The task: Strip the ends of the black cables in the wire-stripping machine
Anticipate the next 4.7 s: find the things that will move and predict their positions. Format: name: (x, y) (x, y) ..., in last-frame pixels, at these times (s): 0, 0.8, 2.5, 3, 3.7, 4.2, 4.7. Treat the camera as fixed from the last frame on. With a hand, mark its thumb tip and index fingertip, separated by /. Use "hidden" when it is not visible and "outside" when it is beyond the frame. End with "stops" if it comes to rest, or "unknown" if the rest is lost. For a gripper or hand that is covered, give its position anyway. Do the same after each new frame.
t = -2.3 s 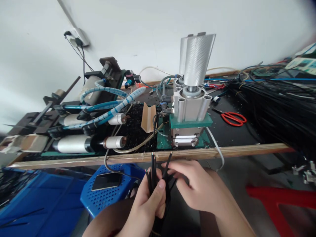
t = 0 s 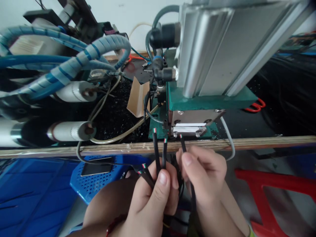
bundle of black cables: (158, 165) (141, 175) hidden (145, 174) (143, 178) (133, 177) (129, 180)
black cable: (184, 150) (172, 176) (185, 137) (184, 136) (178, 149) hidden hidden
left hand: (165, 169)/(173, 190) (162, 172)/(166, 159) unknown
right hand: (180, 152)/(188, 182) (172, 183)/(186, 200) (184, 135)/(187, 164) (183, 134)/(184, 165) (177, 151)/(176, 176) (156, 173)/(173, 192) (170, 158)/(169, 164)

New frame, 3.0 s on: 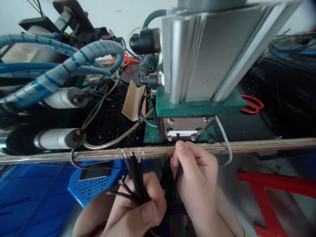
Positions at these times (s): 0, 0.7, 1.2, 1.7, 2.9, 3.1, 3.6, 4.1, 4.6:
bundle of black cables: (138, 181) (135, 186) (126, 185) (121, 188) (126, 180) (127, 176) (137, 166) (150, 155) (154, 152)
black cable: (179, 141) (173, 155) hidden hidden hidden hidden hidden hidden hidden
black cable: hidden hidden hidden hidden (153, 183) (161, 184) (175, 160) (178, 144) (180, 142)
left hand: (148, 205)/(151, 220) (137, 188)/(148, 208) (122, 190)/(136, 198) (118, 197)/(126, 207) (134, 181)/(141, 196) (130, 179)/(138, 201) (141, 165)/(145, 191) (159, 154)/(159, 176) (162, 152)/(166, 174)
right hand: (177, 139)/(179, 171) (171, 157)/(171, 182) (150, 179)/(168, 200) (168, 162)/(168, 168) (153, 178)/(154, 199) (160, 182)/(150, 195) (171, 161)/(160, 173) (174, 147)/(172, 175) (176, 143)/(175, 172)

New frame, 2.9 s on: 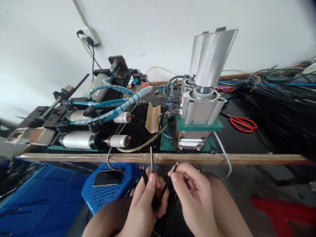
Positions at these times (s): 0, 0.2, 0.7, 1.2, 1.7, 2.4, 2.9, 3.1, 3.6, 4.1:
bundle of black cables: (151, 174) (152, 171) (161, 162) (170, 155) (173, 153) (173, 152) (172, 152) (172, 152) (171, 153) (158, 172)
black cable: (172, 175) (178, 174) (186, 160) (188, 150) (190, 148) (189, 148) (189, 149) (189, 149) (187, 149) (176, 168)
left hand: (158, 173)/(160, 190) (156, 171)/(159, 191) (165, 160)/(165, 182) (177, 153)/(175, 172) (179, 152)/(180, 170) (177, 151)/(181, 169) (177, 151)/(181, 169) (177, 151)/(180, 170) (176, 152)/(177, 171) (161, 170)/(162, 189)
right hand: (172, 171)/(172, 187) (178, 172)/(170, 182) (184, 160)/(176, 169) (185, 152)/(184, 172) (187, 149)/(186, 170) (187, 149)/(188, 168) (188, 149)/(187, 169) (187, 149)/(186, 169) (186, 151)/(182, 169) (172, 174)/(171, 191)

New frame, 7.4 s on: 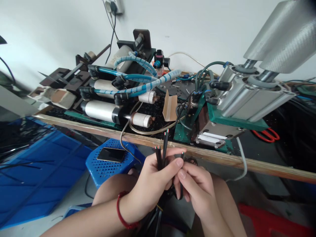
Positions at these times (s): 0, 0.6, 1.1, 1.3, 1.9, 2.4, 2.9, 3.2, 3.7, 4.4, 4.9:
bundle of black cables: (162, 159) (163, 159) (162, 159) (158, 161) (158, 170) (148, 167) (147, 168) (145, 167) (147, 167) (154, 167) (158, 165)
black cable: (182, 163) (182, 162) (179, 163) (174, 170) hidden hidden hidden hidden hidden hidden hidden
left hand: (183, 158)/(185, 151) (185, 157)/(186, 150) (183, 157)/(178, 152) (177, 159)/(169, 164) (166, 165)/(165, 176) (165, 169)/(161, 164) (166, 167)/(161, 171) (166, 164)/(158, 168) (169, 165)/(163, 169) (164, 164)/(163, 168) (171, 163)/(165, 181)
right hand: (178, 170)/(173, 189) (178, 168)/(174, 188) (177, 167)/(180, 187) (171, 165)/(185, 181) (180, 163)/(179, 170) (171, 185)/(175, 200) (173, 187)/(176, 202) (176, 186)/(175, 202) (172, 183)/(173, 197) (184, 170)/(186, 178) (174, 169)/(184, 182)

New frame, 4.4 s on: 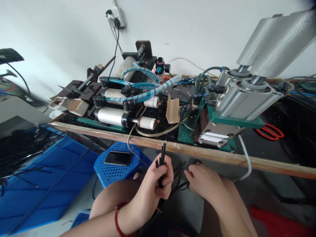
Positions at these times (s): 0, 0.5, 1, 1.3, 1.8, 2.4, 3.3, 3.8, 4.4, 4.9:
bundle of black cables: (161, 166) (164, 164) (166, 169) (166, 168) (176, 166) (189, 162) (192, 155) (192, 154) (190, 152) (185, 157)
black cable: hidden (173, 153) (174, 157) (174, 156) (197, 156) (215, 144) (212, 140) (212, 139) (210, 142) (206, 150)
left hand: (169, 162)/(169, 167) (177, 162)/(171, 179) (176, 169)/(171, 194) (174, 168)/(174, 189) (186, 165)/(187, 191) (194, 163)/(201, 183) (197, 157)/(203, 177) (199, 155)/(203, 177) (199, 151)/(199, 175) (195, 157)/(193, 178)
right hand: (189, 170)/(191, 178) (179, 169)/(190, 181) (168, 171)/(170, 176) (172, 171)/(174, 179) (191, 161)/(190, 183) (214, 145)/(212, 170) (211, 139)/(211, 163) (210, 139)/(210, 162) (210, 139)/(207, 163) (205, 154)/(200, 178)

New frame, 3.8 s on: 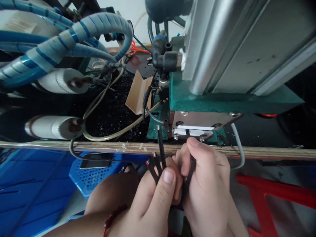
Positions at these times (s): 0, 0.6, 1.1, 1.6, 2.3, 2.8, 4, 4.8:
bundle of black cables: (159, 166) (157, 162) (147, 173) outside (114, 217) (138, 190) (160, 163) (159, 157)
black cable: (189, 137) (187, 141) (179, 158) (128, 185) hidden hidden hidden hidden
black cable: hidden hidden hidden hidden hidden (148, 176) (189, 138) (188, 139)
left hand: (167, 169)/(175, 200) (166, 164)/(172, 195) (156, 179)/(164, 200) outside (109, 231)/outside (142, 185)/(149, 218) (165, 161)/(172, 185) (167, 155)/(174, 180)
right hand: (187, 137)/(186, 176) (186, 138)/(182, 175) (174, 169)/(171, 204) (128, 184)/(152, 199) (167, 160)/(168, 167) (141, 186)/(151, 221) (188, 139)/(184, 168) (187, 139)/(182, 168)

